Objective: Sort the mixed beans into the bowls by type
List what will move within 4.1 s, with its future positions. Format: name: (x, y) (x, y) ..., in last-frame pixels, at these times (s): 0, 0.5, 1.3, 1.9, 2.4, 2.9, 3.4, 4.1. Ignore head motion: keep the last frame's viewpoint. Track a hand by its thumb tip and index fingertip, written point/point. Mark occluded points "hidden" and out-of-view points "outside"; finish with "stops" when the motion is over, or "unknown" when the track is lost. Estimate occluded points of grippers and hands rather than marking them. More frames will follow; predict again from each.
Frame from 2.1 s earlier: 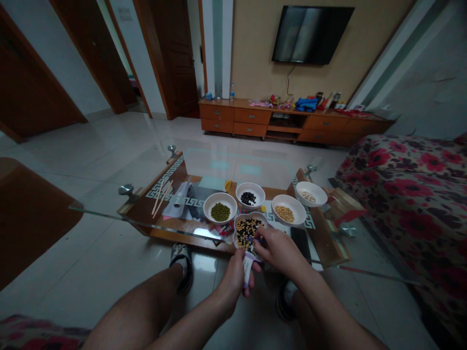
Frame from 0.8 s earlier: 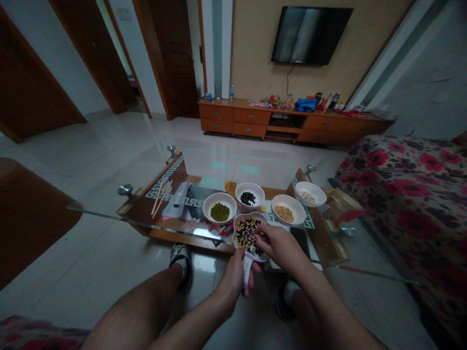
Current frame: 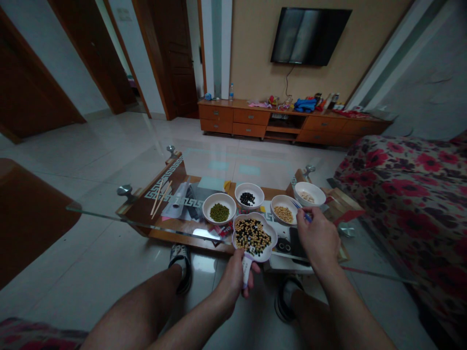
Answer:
small purple spoon: (304, 212) (280, 220) (274, 227) (273, 234) (268, 245) stops
right hand: (302, 211)/(304, 213) (276, 219)/(277, 220) (273, 227)/(272, 227) (274, 234)/(272, 236) (268, 247)/(264, 247) (268, 247)/(264, 247) (267, 246)/(264, 246) (265, 243)/(263, 245)

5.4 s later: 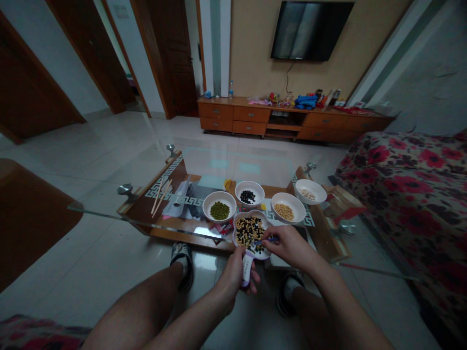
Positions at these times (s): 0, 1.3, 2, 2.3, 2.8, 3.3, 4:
small purple spoon: (266, 240) (266, 240) (265, 240) (265, 233) (246, 212) (251, 212) (268, 234)
left hand: (242, 246)/(257, 265) (240, 247)/(255, 266) (241, 247)/(255, 265) (242, 244)/(250, 252) (243, 243)/(247, 243) stops
right hand: (265, 241)/(262, 243) (265, 241)/(262, 243) (264, 240)/(262, 243) (264, 233)/(262, 236) (246, 213)/(243, 213) (250, 212)/(248, 211) (267, 237)/(265, 237)

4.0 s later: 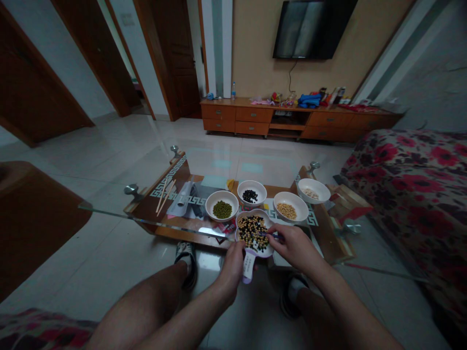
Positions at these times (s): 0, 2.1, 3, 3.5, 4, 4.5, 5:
small purple spoon: (270, 233) (243, 212) (265, 228) (262, 233) (266, 235) (265, 238) (262, 238)
right hand: (270, 236)/(268, 236) (243, 213)/(239, 212) (267, 229)/(265, 230) (265, 234)/(264, 234) (269, 238)/(268, 238) stops

